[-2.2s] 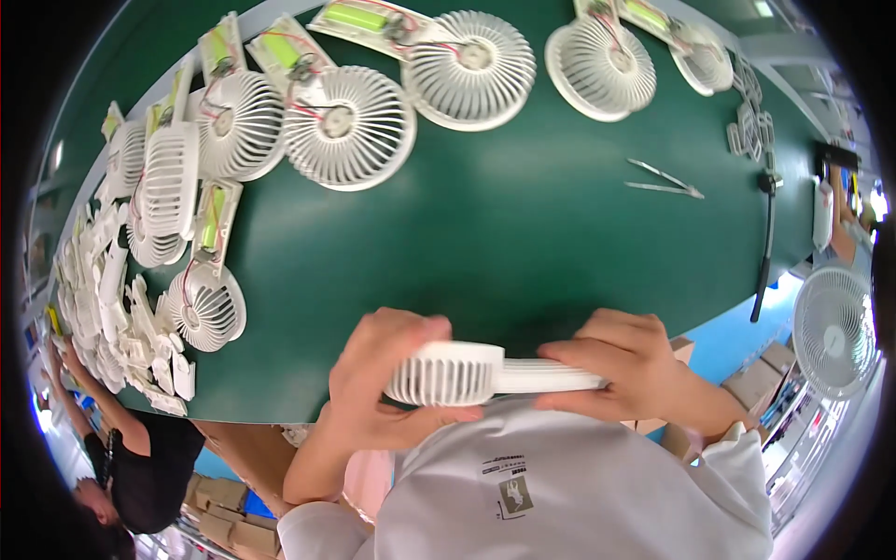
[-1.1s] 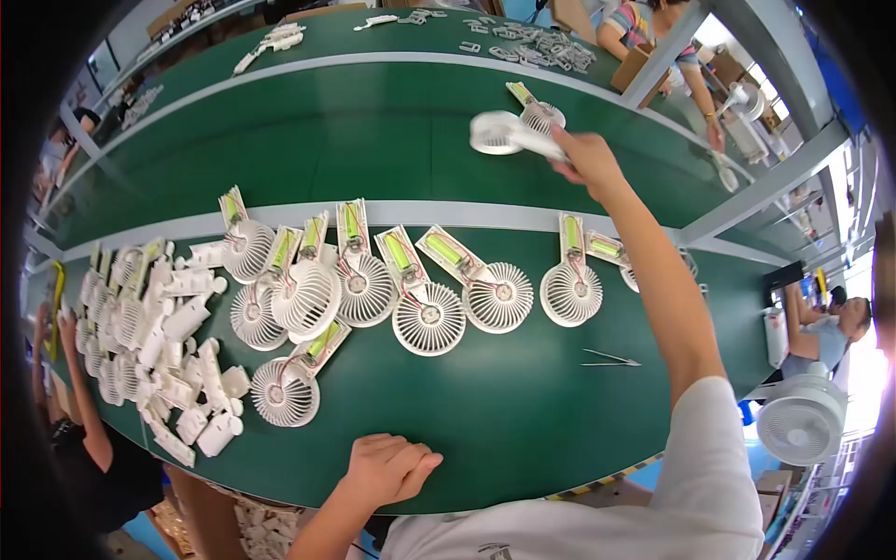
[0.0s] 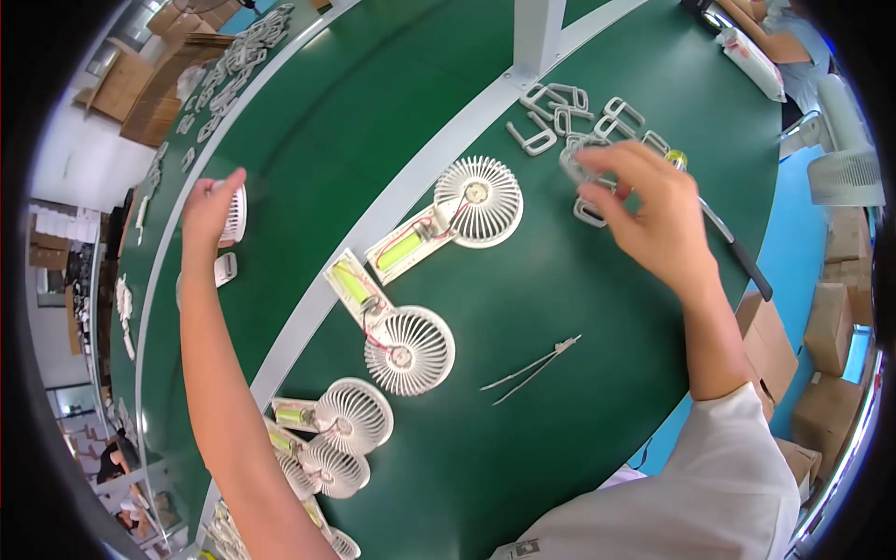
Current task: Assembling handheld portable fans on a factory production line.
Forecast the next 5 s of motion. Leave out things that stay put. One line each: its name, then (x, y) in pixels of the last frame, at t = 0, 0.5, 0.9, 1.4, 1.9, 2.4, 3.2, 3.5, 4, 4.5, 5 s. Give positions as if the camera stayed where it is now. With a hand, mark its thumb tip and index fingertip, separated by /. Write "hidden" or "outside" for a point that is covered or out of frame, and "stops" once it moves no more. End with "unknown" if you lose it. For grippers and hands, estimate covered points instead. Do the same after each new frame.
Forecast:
white handheld fan body: (232, 214) (424, 532) (443, 520) (455, 515) (453, 515) (452, 499) (452, 499) (461, 495) (466, 490) stops
gray U-shaped plastic clip: (585, 161) (501, 469) (506, 466) (510, 458) (504, 471) (513, 474) (513, 474) hidden hidden hidden (545, 501)
white plastic handle cover: hidden hidden hidden hidden hidden hidden (532, 476) (514, 474) (489, 472) (485, 486) (434, 467)
left hand: (247, 174)/(223, 184) (453, 556)/(423, 537) (470, 527)/(430, 517) (465, 523)/(441, 516) (460, 524)/(439, 517) (302, 539)/(293, 543) (497, 552)/(476, 559) (478, 513)/(450, 512) (473, 515)/(449, 515) (486, 508)/(457, 507) (488, 510)/(485, 493)
right hand: (591, 199)/(588, 166) (539, 466)/(507, 465) (528, 472)/(479, 474) (527, 463)/(474, 468) (519, 485)/(468, 479) (517, 426)/(492, 411) (536, 511)/(528, 467) (511, 499)/(496, 476) (493, 492)/(483, 482) (488, 503)/(485, 493) (458, 495)/(436, 473)

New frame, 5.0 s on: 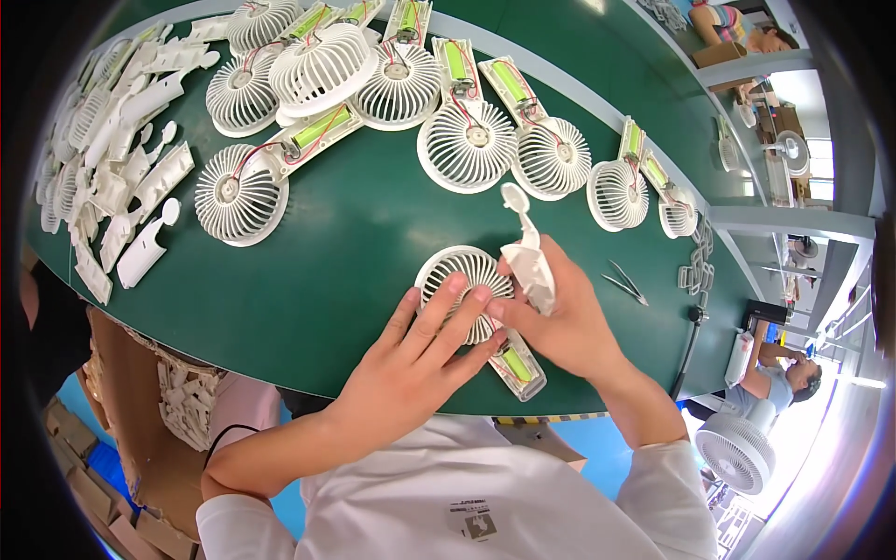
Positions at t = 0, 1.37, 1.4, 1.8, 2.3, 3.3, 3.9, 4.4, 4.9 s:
white handheld fan body: (482, 316) (477, 326) (473, 328) (470, 326) (476, 325) (487, 317) (476, 357) (476, 368) (645, 69)
white plastic handle cover: (529, 263) (543, 280) (534, 301) (504, 343) (509, 344) (510, 335) (496, 361) (498, 375) (642, 87)
left hand: (448, 359)/(492, 335) (446, 362)/(488, 338) (451, 367)/(488, 339) (464, 370)/(483, 344) (445, 397)/(447, 367) (466, 349)/(486, 321) (447, 384)/(430, 304) (434, 394)/(435, 308) (405, 292)/(411, 284)
right hand: (494, 310)/(509, 270) (516, 320)/(519, 234) (525, 343)/(523, 262) (500, 369)/(487, 322) (499, 390)/(493, 322) (499, 371)/(505, 332) (488, 382)/(503, 345) (505, 402)/(513, 368) (657, 87)/(635, 97)

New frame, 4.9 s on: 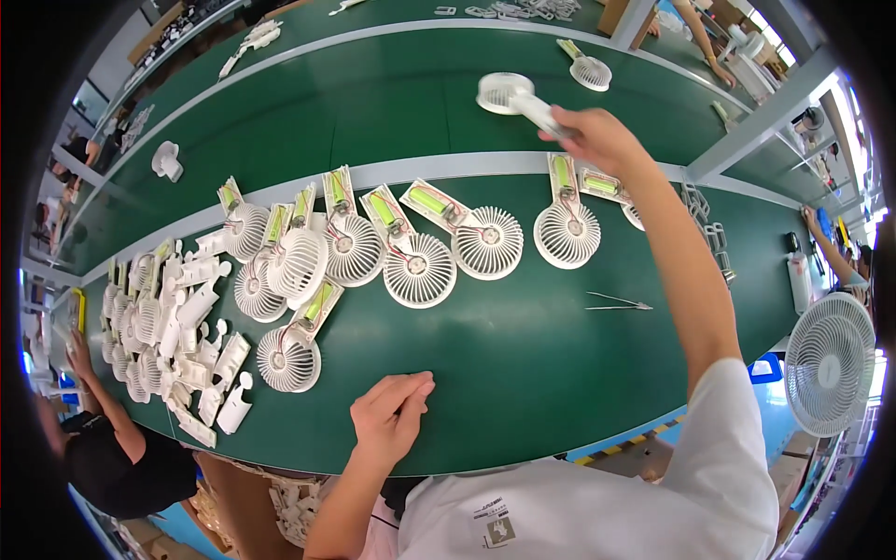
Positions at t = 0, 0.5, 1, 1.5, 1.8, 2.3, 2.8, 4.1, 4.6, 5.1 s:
white handheld fan body: (521, 102) (498, 66) (498, 66) (498, 66) (498, 66) (498, 66) (498, 66) (498, 66) (498, 66) hidden
white handheld fan body: (585, 67) (585, 67) (575, 65) (534, 94) (536, 333) (432, 401) (440, 400) (426, 396) (426, 396) (467, 394)
gray U-shaped plastic clip: hidden hidden (660, 247) (639, 251) (649, 268) (519, 376) (522, 375) (510, 376) (510, 376) hidden
white plastic handle cover: (538, 113) (374, 95) (374, 95) (374, 95) (374, 95) (374, 95) (374, 95) (374, 95) (374, 95) hidden
white plastic handle cover: hidden hidden hidden hidden hidden hidden hidden (159, 306) (543, 379) (533, 374)
left hand: (422, 387)/(423, 380) (371, 357)/(362, 375) (562, 77)/(557, 45) (535, 108)/(504, 78) (485, 377)/(505, 299) (449, 419)/(418, 379) (452, 413)/(427, 381) (161, 303)/(165, 305) (529, 443)/(546, 433) (479, 410)/(461, 388)
right hand: (552, 101)/(547, 119) (725, 201)/(727, 189) (651, 286)/(663, 272) (635, 273)/(643, 264) (638, 295)/(642, 252) (529, 396)/(510, 364) (531, 396)/(512, 364) (546, 322)/(542, 323) (540, 382)/(510, 380) (506, 399)/(508, 380)

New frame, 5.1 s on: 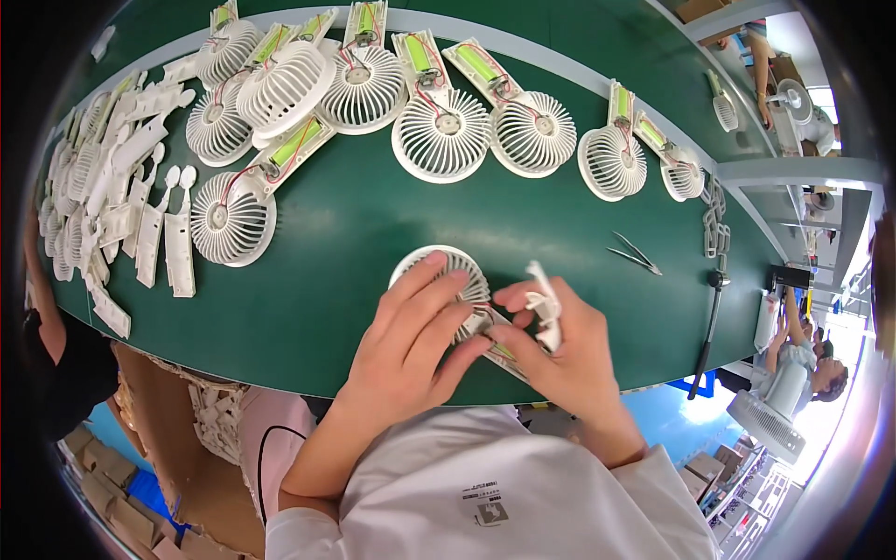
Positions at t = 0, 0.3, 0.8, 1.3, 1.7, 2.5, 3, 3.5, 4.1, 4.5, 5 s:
gray U-shaped plastic clip: hidden hidden hidden (528, 386) (509, 397) (501, 402) hidden hidden hidden hidden hidden
white plastic handle cover: (545, 308) (532, 331) (519, 319) (525, 255) (473, 277) (457, 261) (523, 325) (497, 337) (507, 345) (506, 346) (499, 340)
left hand: (472, 335)/(463, 301) (468, 341)/(448, 312) (467, 341)/(460, 314) (442, 358)/(477, 328) (439, 354)/(481, 332) (432, 347)/(474, 334) (455, 355)/(488, 324) (454, 356)/(472, 329) (398, 354)/(378, 310) (472, 360)/(491, 322) (462, 352)/(487, 324)
right hand: (503, 328)/(513, 306) (493, 326)/(506, 311) (494, 340)/(500, 327) (486, 303)/(501, 272) (462, 283)/(473, 248) (470, 298)/(476, 244) (510, 364)/(487, 305) (489, 372)/(468, 307) (515, 383)/(527, 297) (503, 371)/(514, 322) (493, 365)/(504, 327)

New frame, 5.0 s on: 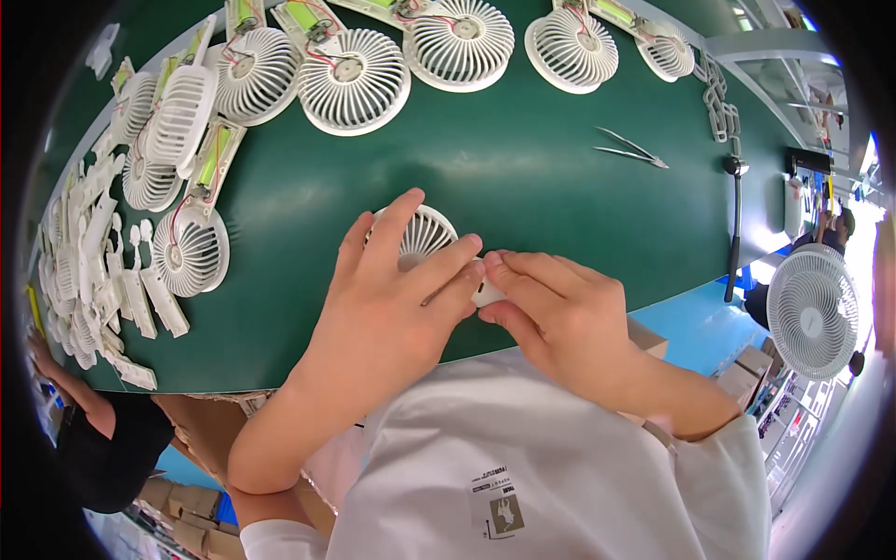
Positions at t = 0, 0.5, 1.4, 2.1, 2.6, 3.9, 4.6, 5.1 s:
white handheld fan body: (448, 266) (454, 271) (447, 320) (447, 307) (450, 301) (229, 168) (277, 169) (356, 259)
white handheld fan body: outside outside outside outside outside outside outside (243, 23)
gray U-shaped plastic clip: hidden hidden hidden (557, 314) (558, 312) (331, 357) (271, 390) (391, 464)
white plastic handle cover: (490, 284) (501, 289) (482, 312) (492, 315) (496, 311) (284, 238) (289, 279) (387, 369)
left hand: (454, 306)/(471, 271) (455, 308)/(467, 278) (438, 348)/(396, 280) (420, 310)/(407, 236) (433, 301)/(411, 237) (68, 235)/(284, 40) (87, 247)/(342, 76) (166, 374)/(451, 161)
right hand: (492, 312)/(492, 269) (498, 315)/(490, 273) (468, 343)/(468, 293) (507, 346)/(504, 326) (518, 328)/(509, 319) outside outside (598, 151)/(597, 111)

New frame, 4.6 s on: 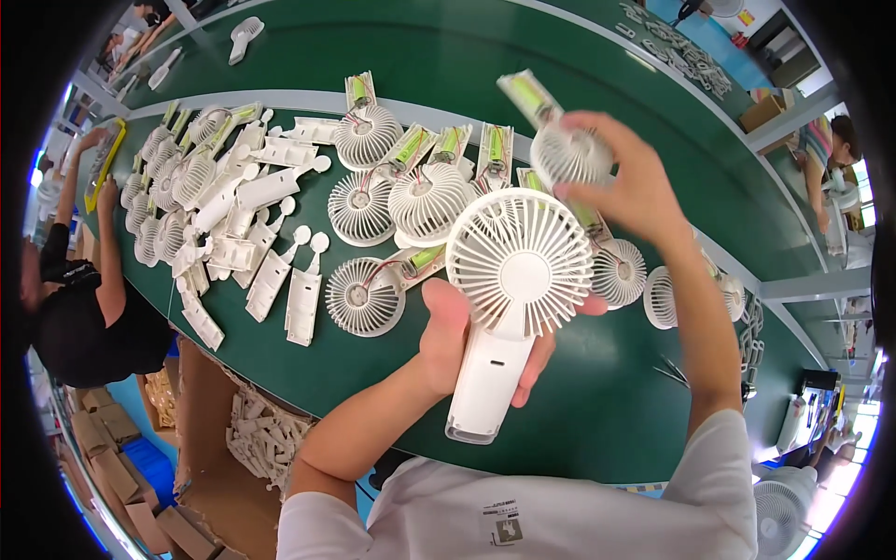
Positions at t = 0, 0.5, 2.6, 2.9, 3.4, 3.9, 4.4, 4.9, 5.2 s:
white handheld fan body: (510, 305) (490, 348) (520, 59) stops
white handheld fan body: (557, 140) (581, 240) (534, 415) (520, 410) (511, 411) (510, 410) (502, 406) (498, 417) (498, 417)
gray U-shaped plastic clip: (469, 434) (509, 504) (664, 174) hidden hidden hidden hidden hidden hidden
gray U-shaped plastic clip: hidden hidden (647, 383) (594, 397) (580, 407) (580, 409) (559, 401) (576, 401) hidden
white plastic handle cover: (490, 375) (477, 425) (521, 79) stops
white plastic handle cover: (304, 300) (304, 300) (304, 300) (304, 300) (304, 300) (304, 300) (304, 300) (311, 286) (541, 422)
left hand: (398, 258)/(585, 289) (415, 390)/(598, 355) (457, 446)/(515, 402) (483, 431)/(488, 394) (480, 424)/(500, 388) (481, 424)/(501, 391) (477, 419)/(500, 385) (311, 294)/(286, 291) (522, 467)/(526, 424)
right hand: (568, 184)/(572, 117) (660, 369)/(670, 345) (671, 366)/(660, 365) (616, 404)/(632, 379) (593, 429)/(592, 390) (578, 427)/(581, 389) (550, 427)/(548, 389) (623, 374)/(628, 347) (556, 514)/(561, 408)

